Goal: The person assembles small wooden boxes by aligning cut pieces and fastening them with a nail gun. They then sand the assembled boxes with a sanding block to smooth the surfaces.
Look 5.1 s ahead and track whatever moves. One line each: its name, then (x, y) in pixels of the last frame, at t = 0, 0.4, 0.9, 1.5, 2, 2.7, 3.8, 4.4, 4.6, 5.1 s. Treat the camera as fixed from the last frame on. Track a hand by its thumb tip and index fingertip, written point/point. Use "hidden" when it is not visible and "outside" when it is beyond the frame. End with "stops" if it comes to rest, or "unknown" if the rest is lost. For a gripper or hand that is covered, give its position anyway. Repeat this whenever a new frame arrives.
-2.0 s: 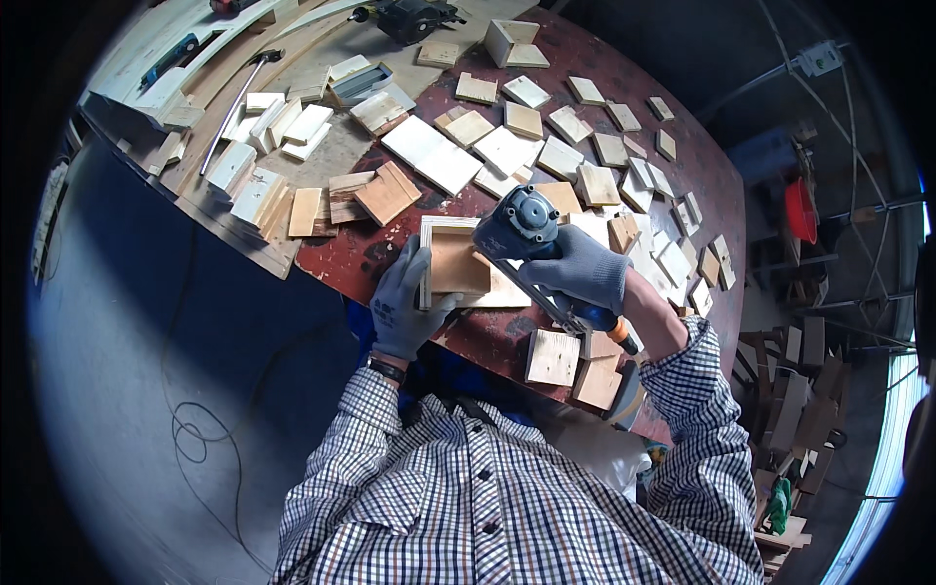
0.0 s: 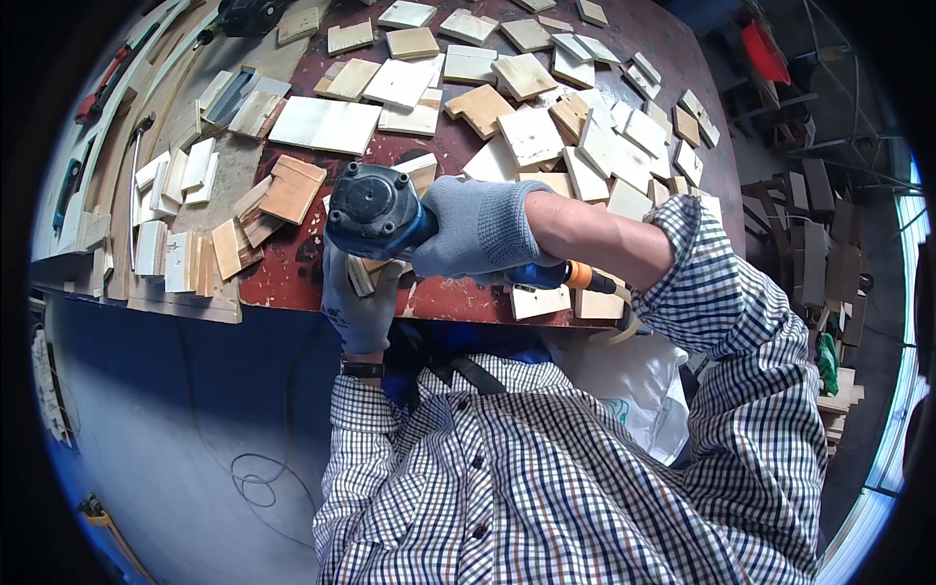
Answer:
blue pneumatic nail gun: (402, 227) (406, 230) (411, 223) (694, 321) (682, 326) (676, 326) (661, 319) (512, 209) (473, 186) (465, 191)
stacked block of wooden squares: (374, 263) (373, 268) (367, 249) (389, 245) (389, 245) (389, 245) (389, 245) (389, 245) (387, 241) (381, 235)
pale wooden square with dark knots: (540, 300) (540, 300) (540, 300) (539, 280) (458, 232) (384, 216) (379, 223) stops
left hand: (400, 262)/(344, 238) (399, 263)/(337, 242) (391, 254)/(326, 233) (521, 312)/(533, 244) (442, 272)/(434, 198) (373, 254)/(361, 203) (376, 275)/(313, 238) (409, 257)/(323, 225) (410, 258)/(357, 232) (405, 258)/(355, 234)
right hand: (417, 267)/(444, 268) (420, 269)/(441, 263) (418, 271)/(441, 267) (669, 343)/(668, 317) (656, 344)/(659, 322) (648, 345)/(650, 319) (628, 352)/(631, 314) (506, 264)/(500, 251) (471, 232)/(474, 224) (463, 228)/(464, 226)

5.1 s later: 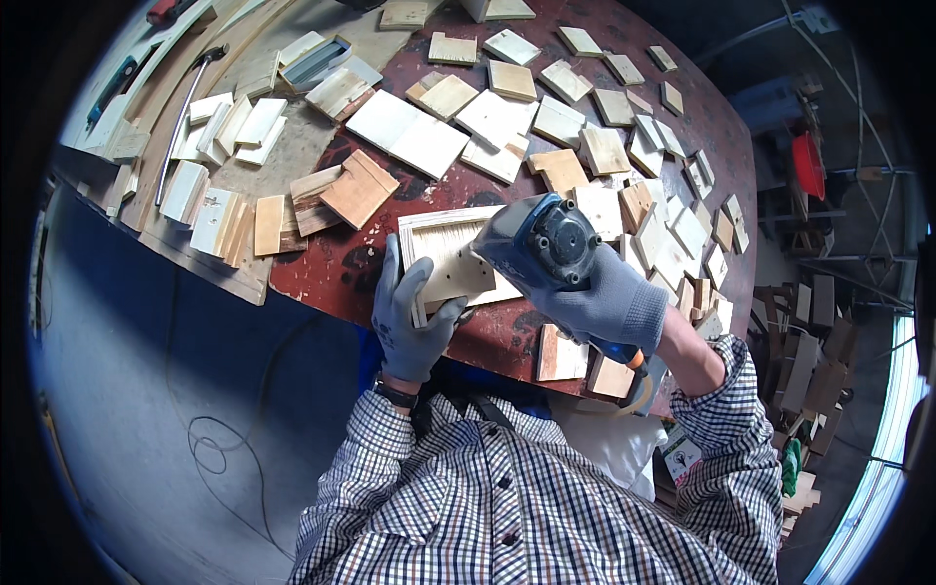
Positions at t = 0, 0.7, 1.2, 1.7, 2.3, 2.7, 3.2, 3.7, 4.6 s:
blue pneumatic nail gun: (550, 263) (547, 255) (514, 283) (514, 295) (559, 323) (730, 408) (689, 444) (692, 427) (689, 438)
stacked block of wooden squares: (450, 272) (452, 274) (435, 269) (449, 271) (447, 261) (438, 256) (490, 306) stops
pale wooden square with dark knots: (450, 262) (451, 264) (434, 255) (449, 261) (448, 248) (438, 247) (488, 277) stops
pale wooden square with orange edge: (563, 354) (563, 354) (563, 354) (563, 354) (563, 354) (563, 354) (552, 330) (468, 266) (454, 253)
left hand: (460, 297)/(426, 264) (464, 291)/(405, 244) (447, 289)/(394, 240) (458, 299)/(405, 254) (454, 281)/(394, 232) (429, 267)/(374, 225) (530, 363)/(552, 311) (452, 305)/(461, 242) (445, 308)/(413, 230)
right hand: (541, 298)/(537, 292) (538, 293)/(532, 281) (503, 323)/(503, 312) (505, 329)/(504, 313) (541, 372)/(533, 337) (716, 411)/(719, 402) (687, 440)/(690, 430) (686, 427)/(684, 419) (684, 438)/(682, 427)

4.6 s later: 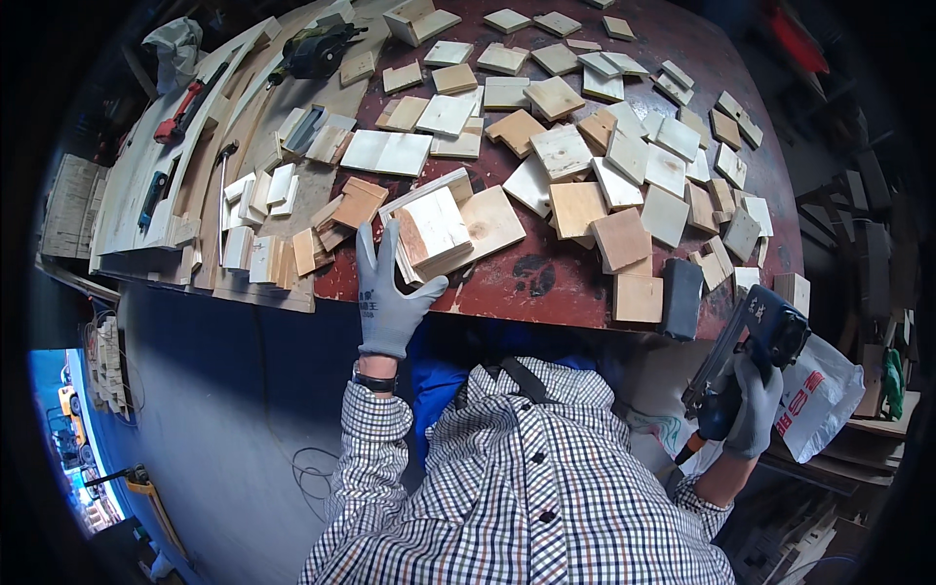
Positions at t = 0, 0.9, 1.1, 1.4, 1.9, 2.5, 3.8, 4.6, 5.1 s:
blue pneumatic nail gun: (749, 358) (749, 349) (746, 347) (745, 351) (745, 351) (743, 346) (726, 321) (457, 179) (476, 188)
stacked block of wooden squares: (439, 257) (439, 257) (439, 257) (439, 257) (439, 257) (438, 239) (434, 232) (420, 235) (418, 232)
pale wooden square with orange edge: (431, 227) (416, 205) (409, 214) (426, 223) (426, 228) stops
left hand: (446, 277)/(393, 219) (417, 230)/(399, 217) (365, 216)/(372, 216) (395, 219)/(397, 223) (373, 231)/(341, 202) (443, 262)/(421, 214) (453, 254)/(416, 213) (463, 260)/(383, 217) (465, 262)/(382, 215)
right hand: (740, 359)/(740, 348) (738, 350)/(737, 346) (735, 349)/(733, 344) (736, 356)/(736, 342) (736, 352)/(733, 349) (731, 351)/(730, 338) (708, 354)/(709, 336) (477, 216)/(487, 216) (489, 223)/(495, 220)

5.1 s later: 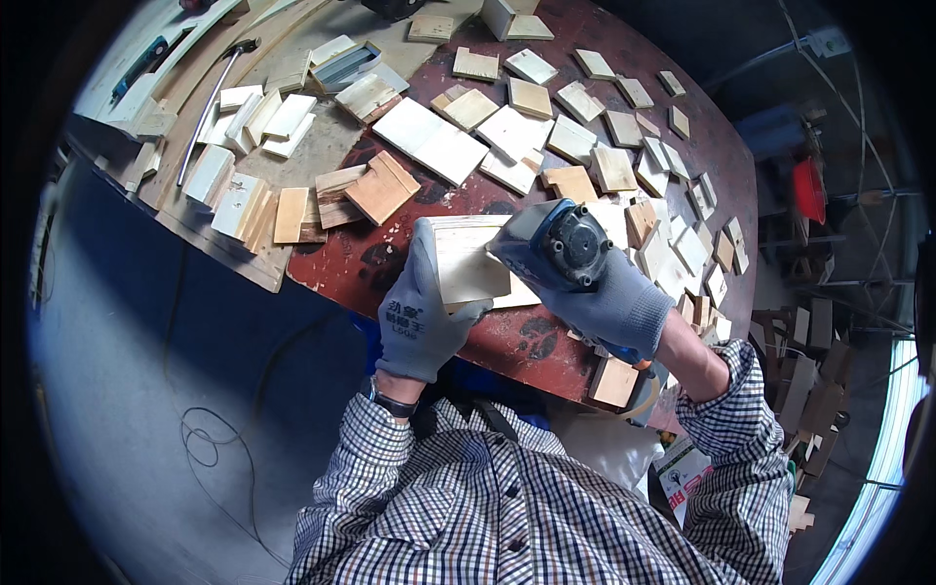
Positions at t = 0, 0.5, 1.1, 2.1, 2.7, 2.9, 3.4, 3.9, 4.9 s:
blue pneumatic nail gun: (563, 260) (562, 266) (520, 282) (546, 317) (718, 411) (705, 379) (684, 348) (698, 368) (698, 368)
stacked block of wooden squares: (471, 268) (468, 275) (452, 266) (462, 262) (459, 259) (462, 259) (468, 261) (533, 343) (444, 383)
pale wooden square with orange edge: (471, 262) (467, 270) (452, 255) (460, 250) (446, 243) (448, 241) (454, 244) hidden hidden
left hand: (484, 303)/(421, 222) (482, 307)/(422, 228) (489, 296)/(419, 221) (476, 291)/(415, 220) (443, 279)/(426, 221) (442, 278)/(431, 208) (447, 277)/(452, 220) (506, 377)/(503, 309) (378, 425)/(409, 325)
right hand: (548, 291)/(545, 283) (548, 298)/(543, 285) (512, 322)/(513, 313) (525, 356)/(518, 337) (708, 410)/(718, 401) (689, 383)/(714, 379) (664, 345)/(697, 346) (553, 322)/(515, 310) (588, 362)/(630, 343)

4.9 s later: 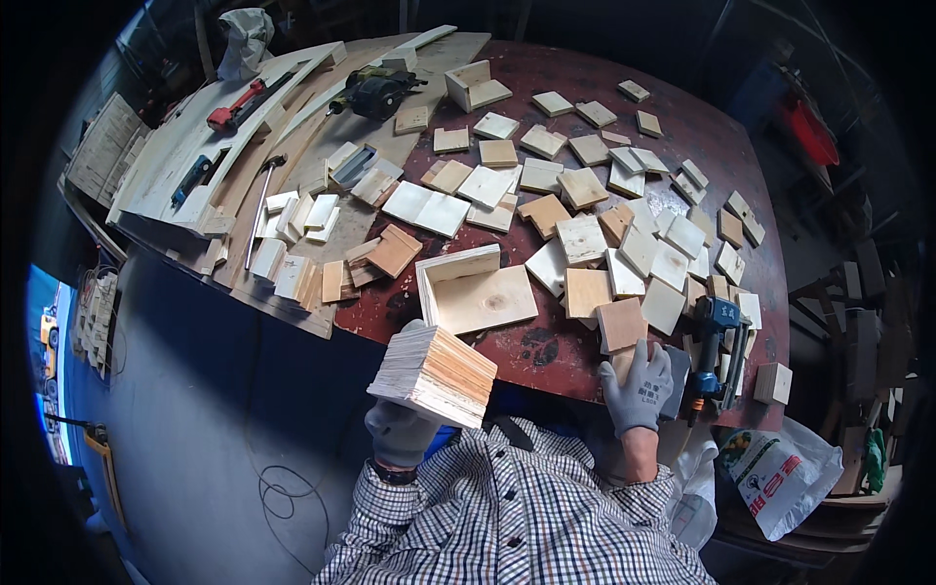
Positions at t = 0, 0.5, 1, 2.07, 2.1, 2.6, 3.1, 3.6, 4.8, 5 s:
stacked block of wooden squares: (434, 376) (381, 361) (381, 353) (383, 337) (378, 339) (392, 342) (403, 361) (429, 374) (414, 398) (405, 398)
dark gray sanding block: (671, 380) (671, 380) (671, 380) (671, 380) (671, 380) (666, 372) (695, 372) (501, 340) (542, 328) (467, 349)
left hand: (388, 413)/(415, 343) (350, 351)/(413, 314) (354, 351)/(414, 318) (347, 341)/(413, 319) (344, 344)/(407, 322) (352, 341)/(408, 322) (375, 397)/(377, 326) (432, 430)/(396, 315) (431, 463)/(364, 334) (411, 458)/(375, 332)
right hand: (606, 368)/(644, 341) (631, 381)/(656, 356) (624, 388)/(645, 365) (603, 406)/(634, 363) (605, 407)/(632, 362) (642, 377)/(683, 368) (681, 378)/(709, 358) (508, 396)/(527, 315) (541, 362)/(557, 284) (468, 419)/(486, 316)

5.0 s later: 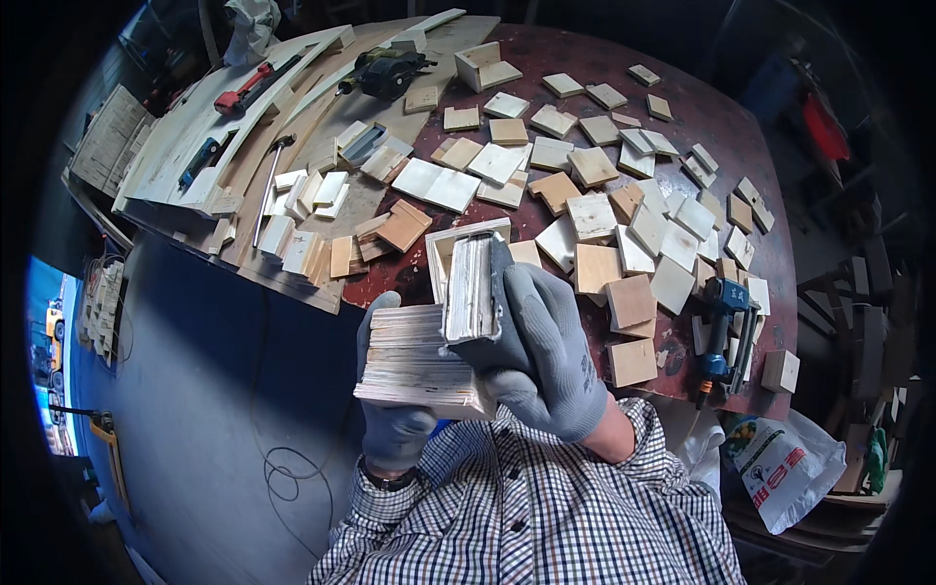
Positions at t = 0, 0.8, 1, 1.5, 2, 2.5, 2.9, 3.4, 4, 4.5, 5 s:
stacked block of wooden squares: (418, 361) (407, 332) (403, 339) (393, 334) (391, 341) (429, 373) (437, 379) (374, 352) (391, 355) (408, 369) (386, 366)
dark gray sanding block: (486, 304) (493, 325) (522, 321) (499, 329) (488, 349) (534, 324) (507, 310) (468, 344) (476, 298) (472, 270) (429, 342)
left hand: (423, 422)/(389, 297) (463, 380)/(349, 293) (444, 394)/(335, 299) (352, 382)/(359, 315) (338, 370)/(361, 316) (465, 418)/(372, 319) (469, 438)/(373, 317) (346, 423)/(348, 333) (332, 416)/(354, 343) (354, 401)/(382, 324) (358, 403)/(399, 338)
right hand: (482, 383)/(505, 275) (516, 399)/(513, 298) (534, 380)/(523, 305) (504, 381)/(512, 303) (502, 398)/(500, 321) (556, 371)/(545, 293) (522, 388)/(519, 289) (464, 425)/(468, 328) (485, 341)/(499, 269) (482, 328)/(505, 238) (455, 407)/(445, 320)

